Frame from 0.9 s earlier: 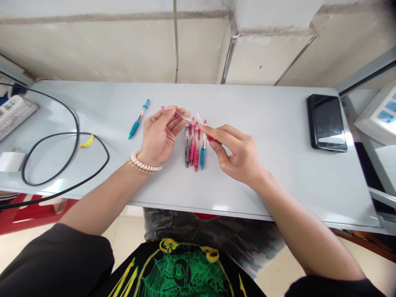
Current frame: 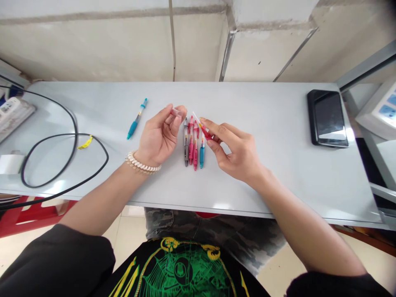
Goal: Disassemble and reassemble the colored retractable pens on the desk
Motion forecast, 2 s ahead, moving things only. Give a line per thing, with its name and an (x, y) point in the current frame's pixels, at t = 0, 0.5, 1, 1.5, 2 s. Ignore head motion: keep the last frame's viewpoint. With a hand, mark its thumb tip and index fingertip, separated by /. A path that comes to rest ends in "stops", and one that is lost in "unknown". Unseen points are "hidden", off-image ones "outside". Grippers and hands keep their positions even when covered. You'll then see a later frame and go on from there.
clear pen barrel with pink clicker: (176, 113) (175, 112) (173, 109) (172, 109) (186, 118)
left hand: (171, 104)/(176, 105) (169, 105)/(177, 102) (169, 104)/(176, 100) (174, 103)/(175, 106) (193, 115)/(191, 120)
right hand: (213, 140)/(197, 124) (213, 140)/(197, 125) (212, 140)/(196, 131) (211, 141)/(196, 133) (213, 136)/(198, 117)

